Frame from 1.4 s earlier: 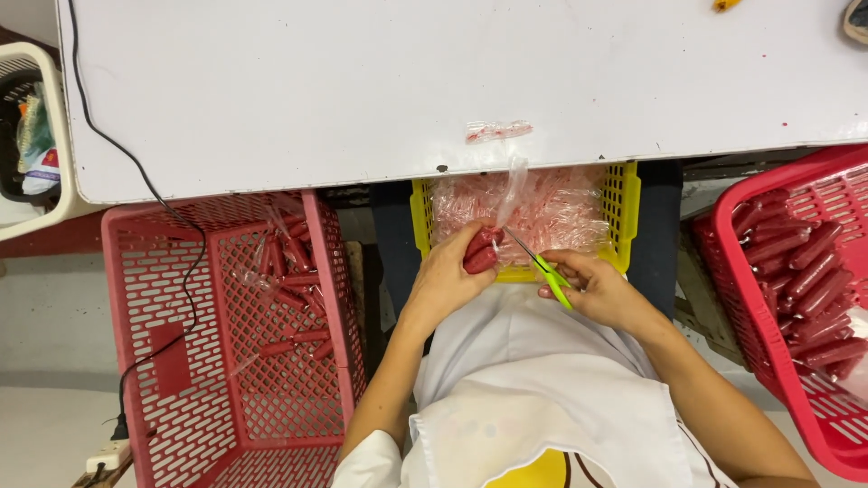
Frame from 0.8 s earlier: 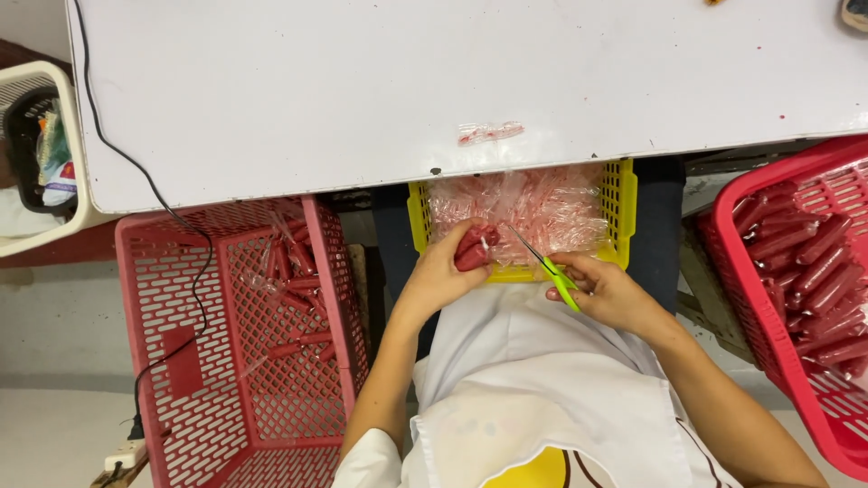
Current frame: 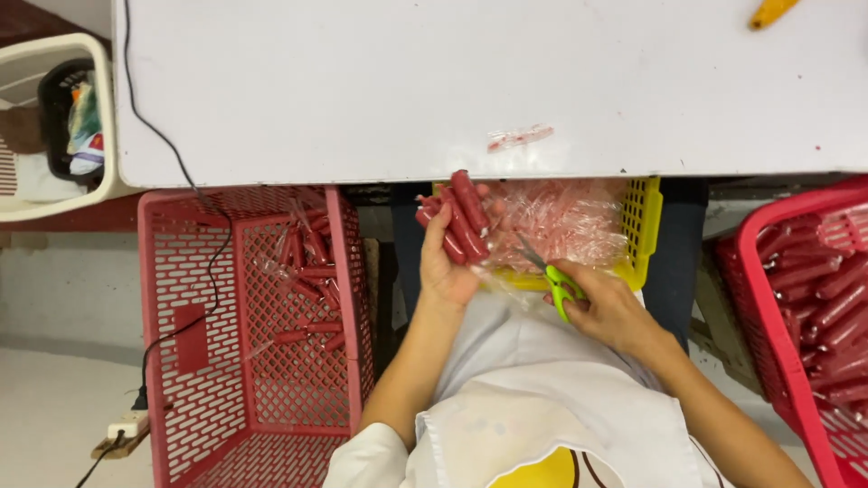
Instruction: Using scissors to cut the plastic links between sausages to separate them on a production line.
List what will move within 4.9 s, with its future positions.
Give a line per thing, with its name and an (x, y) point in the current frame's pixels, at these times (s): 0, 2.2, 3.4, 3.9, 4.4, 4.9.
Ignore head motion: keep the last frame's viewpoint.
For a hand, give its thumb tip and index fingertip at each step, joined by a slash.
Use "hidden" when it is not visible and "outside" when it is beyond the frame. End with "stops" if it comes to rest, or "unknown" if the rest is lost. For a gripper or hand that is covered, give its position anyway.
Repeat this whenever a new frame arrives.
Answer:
green-handled scissors: (551, 275) (820, 289) (513, 221) (531, 228) (524, 257) (500, 262)
bunch of red sausages: hidden hidden (321, 340) (294, 359) (337, 341) (293, 334)
left hand: (450, 204)/(468, 188) (433, 249)/(443, 229) (321, 351)/(317, 335) (292, 369)/(273, 366) (348, 363)/(335, 330) (315, 339)/(291, 323)
right hand: (565, 301)/(554, 262) (696, 280)/(709, 232) (527, 247)/(502, 207) (548, 248)/(519, 212) (542, 272)/(510, 237) (511, 290)/(496, 247)

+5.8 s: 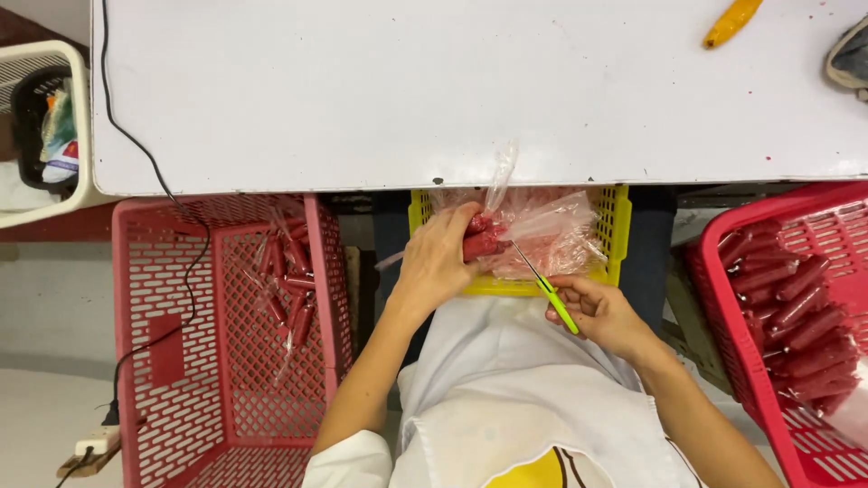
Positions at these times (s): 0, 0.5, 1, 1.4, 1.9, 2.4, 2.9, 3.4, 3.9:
green-handled scissors: (547, 287) (541, 287) (541, 292) (540, 278) (538, 275) (536, 284) (545, 280) (560, 271) (528, 265)
bunch of red sausages: (481, 237) (473, 238) (455, 233) (474, 251) (483, 256) (483, 267) (489, 262) (461, 229) (459, 207)
left hand: (490, 265)/(480, 207) (476, 266)/(471, 211) (467, 270)/(457, 209) (480, 295)/(487, 235) (478, 290)/(489, 231) (469, 297)/(499, 245) (476, 293)/(505, 240) (477, 246)/(477, 204) (466, 198)/(484, 186)
right hand: (555, 317)/(547, 282) (550, 313)/(541, 281) (544, 314)/(537, 279) (542, 309)/(533, 274) (541, 300)/(536, 261) (541, 304)/(531, 267) (552, 307)/(540, 268) (566, 305)/(561, 265) (519, 299)/(529, 253)

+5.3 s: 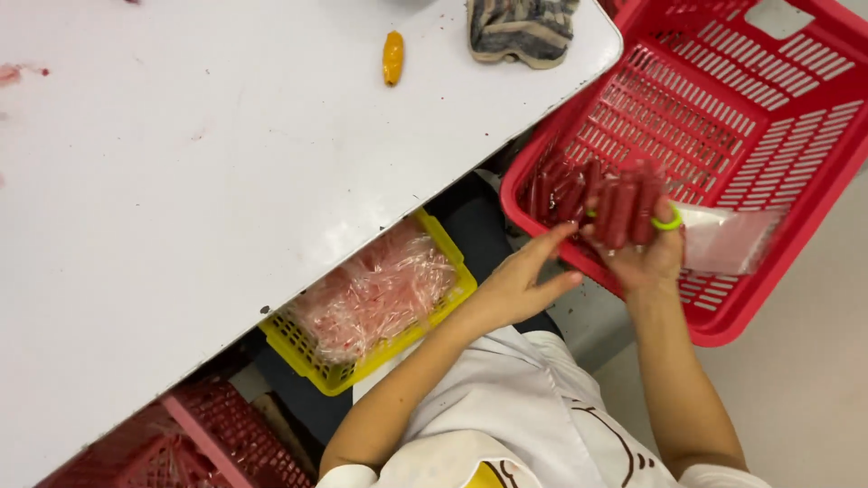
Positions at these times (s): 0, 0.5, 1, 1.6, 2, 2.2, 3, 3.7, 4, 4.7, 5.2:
green-handled scissors: (662, 221) (472, 205) (342, 195) (345, 187) (337, 199) (332, 202) (314, 247) (376, 353) (439, 322) (441, 327) (434, 321)
bunch of red sausages: hidden hidden hidden outside outside outside (257, 484) (295, 381) (355, 334) (348, 352) (383, 330)
left hand: (583, 279)/(577, 224) (228, 450)/(214, 435) outside outside outside outside outside (322, 387)/(275, 369) (373, 353)/(341, 321) (358, 363)/(349, 315) (401, 358)/(374, 308)

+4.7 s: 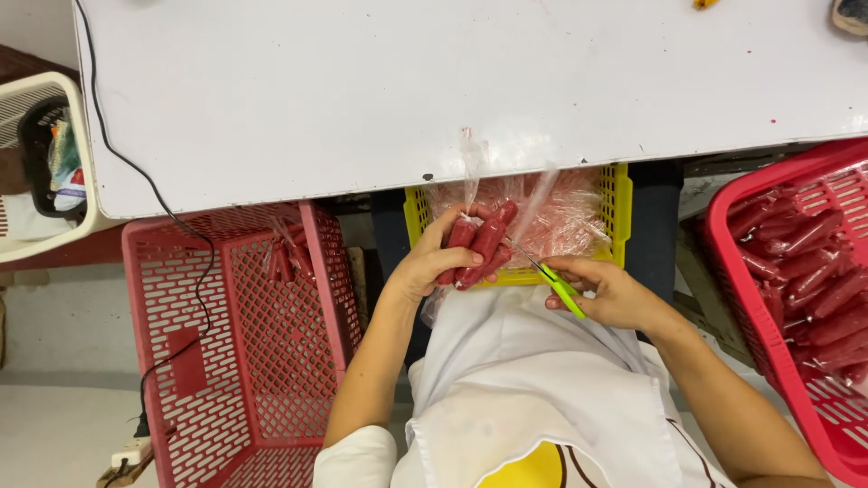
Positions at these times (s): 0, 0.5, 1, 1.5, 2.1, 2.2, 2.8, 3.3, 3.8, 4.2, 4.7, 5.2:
green-handled scissors: (551, 278) (553, 268) (575, 268) (538, 255) (533, 246) (531, 250) (539, 250) (542, 269) (531, 257) (531, 257) (544, 242) (574, 248)
bunch of red sausages: (476, 247) (505, 247) (482, 231) (473, 186) (487, 193) (488, 193) (485, 190) (483, 171) (489, 176) (478, 176) (469, 183) (458, 168)
left hand: (484, 261)/(492, 214) (511, 281)/(506, 223) (492, 249)/(495, 199) (460, 187)/(480, 156) (469, 190)/(494, 160) (475, 189)/(499, 161) (477, 187)/(496, 158) (454, 157)/(486, 137) (463, 158)/(495, 142) (454, 161)/(483, 141) (459, 175)/(472, 145) (451, 159)/(455, 138)
right hand: (554, 304)/(542, 261) (562, 302)/(548, 256) (583, 299)/(576, 251) (548, 274)/(538, 234) (536, 269)/(533, 227) (523, 279)/(529, 235) (533, 280)/(532, 247) (537, 300)/(528, 267) (528, 290)/(523, 250) (532, 289)/(528, 248) (532, 250)/(550, 207) (577, 256)/(582, 220)

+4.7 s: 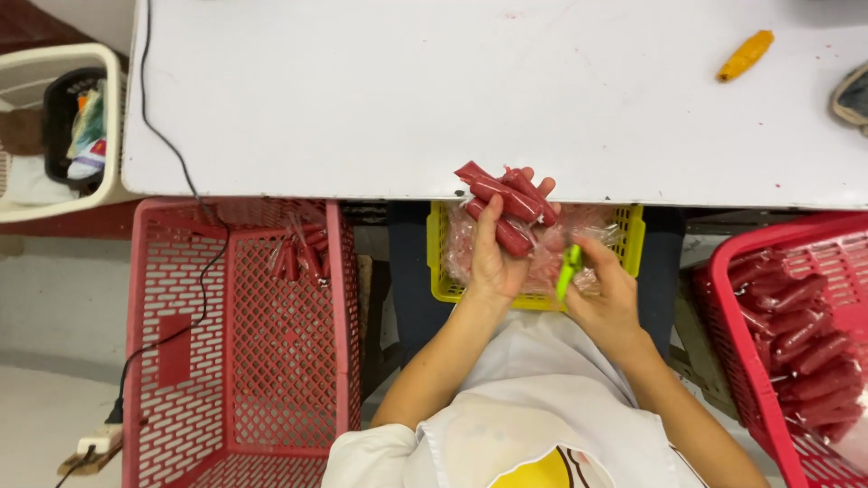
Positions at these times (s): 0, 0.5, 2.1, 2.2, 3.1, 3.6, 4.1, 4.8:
green-handled scissors: (568, 268) (592, 279) (604, 174) (571, 157) (577, 159) stops
bunch of red sausages: (505, 205) (495, 190) hidden hidden hidden hidden hidden hidden
bunch of red sausages: (298, 252) (298, 252) (300, 255) (297, 261) (288, 265) (250, 296) (240, 323) (293, 316)
left hand: (498, 195)/(510, 171) (491, 180)/(495, 162) (313, 260)/(300, 261) (311, 268)/(304, 267) (302, 272)/(276, 254) (256, 286)/(246, 288) (236, 309)/(233, 307) (292, 306)/(275, 325)
right hand: (555, 275)/(578, 236) (592, 288)/(602, 254) (575, 154)/(582, 161) (565, 154)/(556, 154) (566, 139)/(560, 150) (574, 139)/(567, 151) (571, 149)/(564, 158) (570, 146)/(563, 152)

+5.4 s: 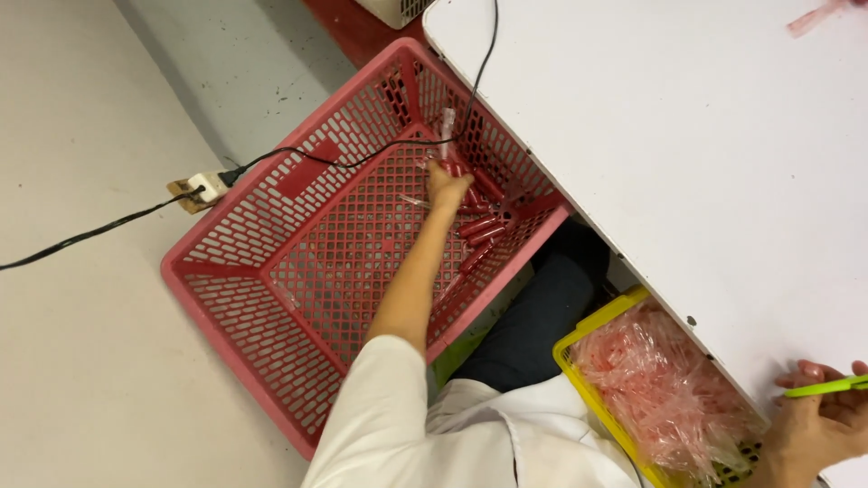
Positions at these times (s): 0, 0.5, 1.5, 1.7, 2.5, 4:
green-handled scissors: (821, 388) (818, 383) (674, 407) (643, 449) outside (661, 465)
bunch of red sausages: (452, 176) (455, 180) (489, 263) (609, 362) (703, 432) (677, 417)
left hand: (472, 180)/(444, 164) (465, 199)/(454, 160) (494, 286)/(515, 241) (615, 391)/(642, 347) (695, 480)/(713, 441) (675, 459)/(696, 414)
right hand: (817, 366)/(847, 364) (815, 359)/(845, 362) (663, 426)/(688, 385) (621, 469)/(649, 433) outside/(688, 480) (644, 482)/(670, 457)

